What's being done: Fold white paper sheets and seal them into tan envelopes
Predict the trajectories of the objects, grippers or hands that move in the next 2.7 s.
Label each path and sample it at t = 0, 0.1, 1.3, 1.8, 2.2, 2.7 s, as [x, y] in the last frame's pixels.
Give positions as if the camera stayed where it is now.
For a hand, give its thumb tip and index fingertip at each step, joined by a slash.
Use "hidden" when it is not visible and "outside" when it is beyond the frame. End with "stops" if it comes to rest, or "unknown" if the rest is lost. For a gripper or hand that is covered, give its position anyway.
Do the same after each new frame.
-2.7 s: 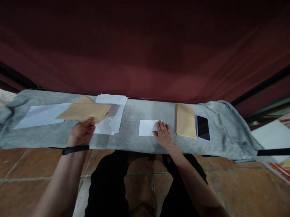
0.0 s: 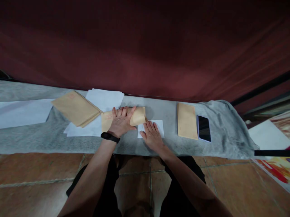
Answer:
left hand: [135, 127]/[134, 107] [135, 127]/[134, 108] [146, 132]/[147, 122] [149, 137]/[151, 127] [138, 127]/[133, 112] [134, 126]/[129, 108]
right hand: [143, 132]/[143, 123] [142, 133]/[144, 124] [155, 128]/[157, 120] [154, 128]/[154, 120] [155, 126]/[153, 120] [156, 124]/[153, 119]

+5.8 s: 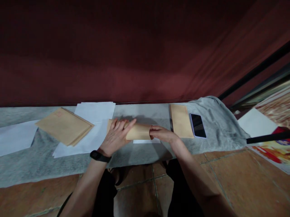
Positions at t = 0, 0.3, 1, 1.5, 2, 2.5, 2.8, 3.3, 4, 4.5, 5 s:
tan envelope: [130, 130] [117, 129] [122, 129] [120, 127] [128, 127] [132, 129] [132, 128] [133, 127] [141, 113] [140, 120] [142, 126]
folded white paper: [147, 140] [147, 140] [157, 125] [157, 125] [154, 127] [155, 124] [157, 123] hidden hidden hidden hidden
left hand: [131, 137]/[135, 120] [121, 135]/[119, 116] [125, 137]/[123, 117] [125, 135]/[121, 115] [131, 137]/[130, 116] [136, 138]/[135, 117] [136, 137]/[135, 117] [137, 136]/[136, 116] [144, 128]/[143, 126] [142, 136]/[140, 130] [139, 141]/[136, 131]
right hand: [147, 131]/[147, 132] [155, 131]/[161, 130] [163, 122]/[167, 122] [163, 122]/[164, 127] [157, 125]/[157, 130] [150, 127]/[148, 131] [151, 127]/[152, 125] [150, 125]/[150, 126] [153, 125]/[154, 122] [152, 134]/[154, 134] [157, 131]/[154, 130]

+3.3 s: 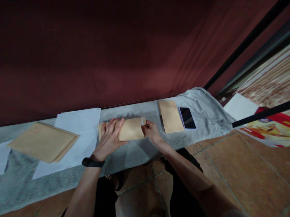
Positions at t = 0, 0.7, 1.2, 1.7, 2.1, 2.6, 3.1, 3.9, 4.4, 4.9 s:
tan envelope: [122, 130] [129, 115] [129, 122] [132, 127] stops
left hand: [127, 139]/[123, 120] [132, 130]/[132, 128] [131, 139]/[129, 133] [129, 145]/[126, 134] [129, 138]/[128, 130] [136, 121]/[137, 114] [140, 127]/[140, 119] [142, 153]/[144, 144] [136, 146]/[139, 145] [135, 149]/[139, 145]
right hand: [139, 125]/[140, 126] [142, 125]/[142, 122] [142, 134]/[144, 134] [147, 130]/[145, 130] [138, 134]/[135, 125] [142, 132]/[135, 128] [143, 128]/[139, 130] [136, 135]/[131, 129] [136, 132]/[130, 127] [125, 127]/[122, 120]

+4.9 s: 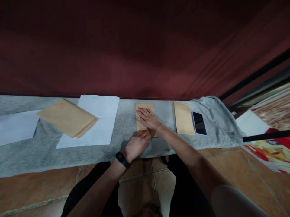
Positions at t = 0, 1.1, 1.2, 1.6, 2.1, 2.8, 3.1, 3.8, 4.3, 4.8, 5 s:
left hand: [148, 141]/[151, 138] [146, 142]/[150, 140] [146, 142]/[150, 139] [146, 140]/[150, 138] [146, 138]/[150, 137] [145, 127]/[148, 120] [145, 130]/[148, 122] [144, 134]/[146, 124] [143, 134]/[145, 122] stops
right hand: [139, 119]/[137, 112] [147, 134]/[141, 129] [147, 131]/[142, 125] [148, 115]/[147, 108] [147, 125]/[146, 116] [150, 143]/[146, 134] [156, 134]/[149, 136] [150, 120]/[149, 112] [151, 133]/[147, 124] [150, 124]/[148, 116] [150, 118]/[148, 111]

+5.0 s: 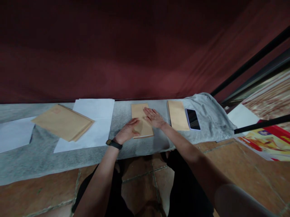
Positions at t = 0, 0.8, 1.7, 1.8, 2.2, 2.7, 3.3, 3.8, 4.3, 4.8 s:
left hand: [138, 134]/[141, 122] [134, 125]/[137, 119] [149, 118]/[149, 111] [150, 117]/[150, 110] [150, 130]/[151, 122] [144, 140]/[146, 133] [141, 135]/[143, 134] [138, 134]/[141, 131] [149, 121]/[148, 114] [149, 122]/[149, 115]
right hand: [145, 118]/[143, 110] [139, 136]/[134, 128] [153, 120]/[147, 128] [153, 120]/[148, 129] [153, 120]/[148, 126] [151, 136]/[149, 136] [148, 137]/[144, 135] [146, 147]/[147, 135] [147, 146]/[147, 135] [149, 142]/[147, 134]

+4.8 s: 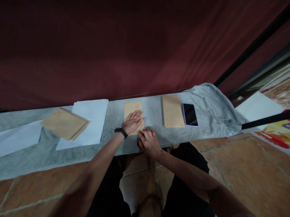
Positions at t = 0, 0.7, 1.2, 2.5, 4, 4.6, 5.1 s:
left hand: [141, 120]/[142, 113] [137, 143]/[133, 131] [139, 139]/[141, 129] [141, 130]/[142, 121] [141, 130]/[141, 122] [143, 115]/[142, 108] [128, 130]/[127, 124]

